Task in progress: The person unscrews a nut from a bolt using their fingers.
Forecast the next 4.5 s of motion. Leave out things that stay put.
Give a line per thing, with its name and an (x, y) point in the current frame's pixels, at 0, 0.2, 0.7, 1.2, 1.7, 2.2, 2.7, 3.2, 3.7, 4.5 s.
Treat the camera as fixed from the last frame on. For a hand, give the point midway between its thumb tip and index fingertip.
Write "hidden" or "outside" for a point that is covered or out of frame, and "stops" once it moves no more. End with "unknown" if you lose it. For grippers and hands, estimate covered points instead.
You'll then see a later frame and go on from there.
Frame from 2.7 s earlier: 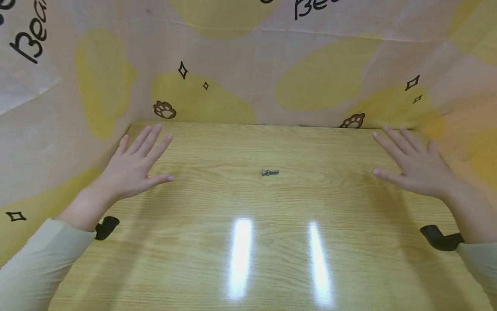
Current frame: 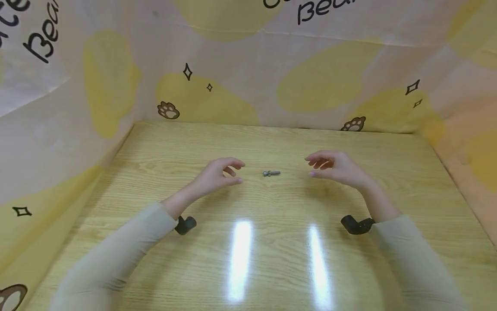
left hand: (241, 173) (244, 173) (254, 172) (261, 172) (265, 173) (264, 174) (264, 175) (263, 172) (264, 172) (268, 169)
right hand: (305, 167) (299, 170) (288, 173) (279, 172) (274, 171) (267, 173) (264, 175) (265, 172) (266, 172) (268, 165)

